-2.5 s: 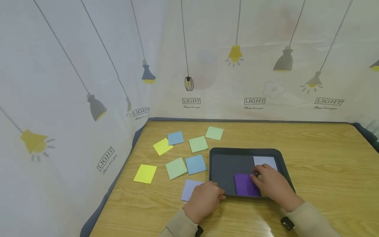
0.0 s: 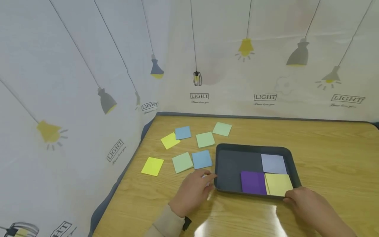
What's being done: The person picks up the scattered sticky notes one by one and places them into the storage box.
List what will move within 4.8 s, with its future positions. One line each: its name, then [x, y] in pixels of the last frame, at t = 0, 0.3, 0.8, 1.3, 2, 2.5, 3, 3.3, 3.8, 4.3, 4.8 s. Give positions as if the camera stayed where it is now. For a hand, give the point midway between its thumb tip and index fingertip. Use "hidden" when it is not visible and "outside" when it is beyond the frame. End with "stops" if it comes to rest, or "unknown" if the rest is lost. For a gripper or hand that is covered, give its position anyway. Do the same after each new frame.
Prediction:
lavender sticky note: [198, 185] [198, 185] [200, 186] [199, 186] [198, 187] [200, 185] [220, 173] [233, 167] [252, 165] [264, 162] [268, 162]
left hand: [214, 178] [203, 173] [200, 179] [200, 179] [198, 172] [202, 169] [216, 159] [229, 154] [244, 153] [254, 152] [258, 150]

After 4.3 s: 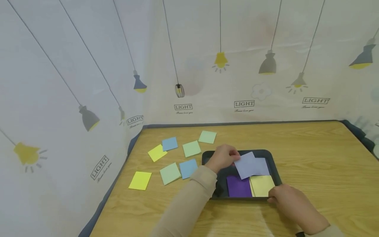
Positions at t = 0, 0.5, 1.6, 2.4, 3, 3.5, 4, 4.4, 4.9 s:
lavender sticky note: [247, 165] [251, 165] [259, 167] stops
left hand: [238, 156] [242, 154] [249, 159] [246, 163] [235, 158] [217, 151] [202, 152] [191, 159] [190, 163]

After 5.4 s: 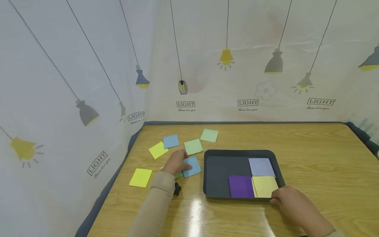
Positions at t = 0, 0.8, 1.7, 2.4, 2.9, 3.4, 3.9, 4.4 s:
blue sticky note: [191, 167] [193, 159] [214, 165] [219, 177] [218, 186] stops
left hand: [190, 161] [195, 150] [215, 156] [222, 166] [219, 176] [220, 178] [219, 173] [210, 155]

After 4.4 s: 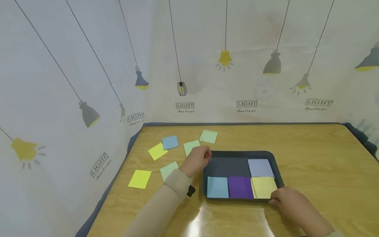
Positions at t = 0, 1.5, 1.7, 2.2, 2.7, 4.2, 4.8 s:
blue sticky note: [170, 143] [171, 141] [171, 142] [175, 143] [176, 144] [190, 149] [208, 165]
left hand: [210, 156] [174, 142] [175, 143] [176, 142] [176, 142] [186, 139] [205, 153]

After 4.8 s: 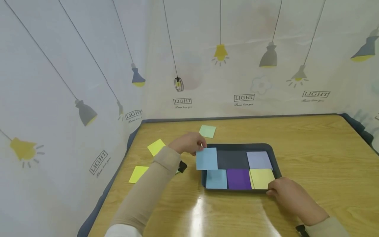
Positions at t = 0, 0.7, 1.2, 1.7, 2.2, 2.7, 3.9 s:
blue sticky note: [207, 159] [214, 173] [216, 178] stops
left hand: [204, 147] [212, 161] [213, 165] [213, 169] [215, 164] [209, 154] [174, 163]

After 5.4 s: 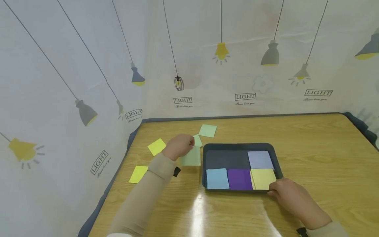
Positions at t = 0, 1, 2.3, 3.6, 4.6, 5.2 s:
light green sticky note: [190, 156] [218, 159] stops
left hand: [194, 145] [219, 148] [217, 147] [193, 141] stops

